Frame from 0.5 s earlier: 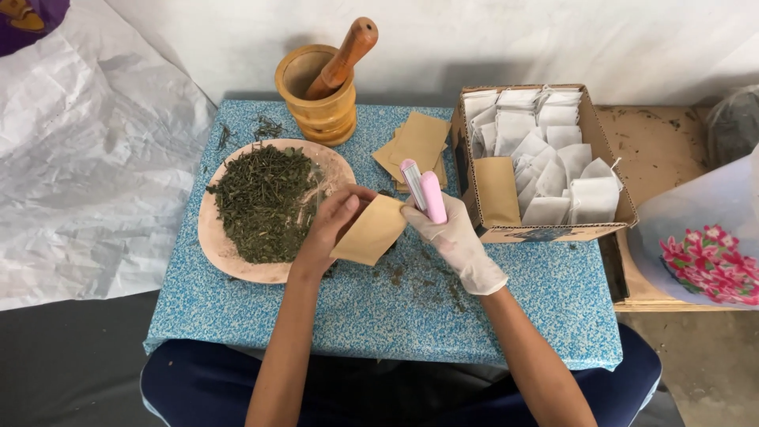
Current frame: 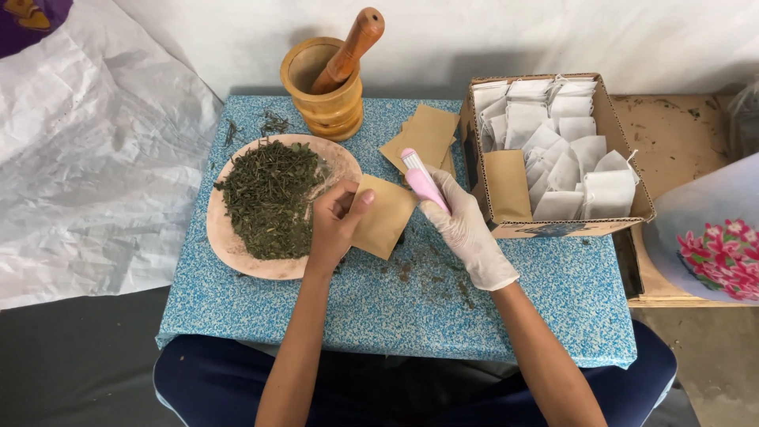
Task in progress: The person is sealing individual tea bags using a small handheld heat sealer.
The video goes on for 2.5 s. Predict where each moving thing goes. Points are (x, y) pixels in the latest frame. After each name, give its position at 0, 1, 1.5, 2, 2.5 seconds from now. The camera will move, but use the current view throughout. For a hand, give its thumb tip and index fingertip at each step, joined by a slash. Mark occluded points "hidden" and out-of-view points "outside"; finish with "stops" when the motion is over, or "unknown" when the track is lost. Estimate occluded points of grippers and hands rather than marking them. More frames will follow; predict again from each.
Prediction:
pink handheld heat sealer: (423, 183) (408, 202) stops
left hand: (371, 194)/(369, 206) (385, 200)/(387, 200) (379, 197)/(368, 205) stops
right hand: (416, 202)/(416, 172) (396, 219)/(408, 207) stops

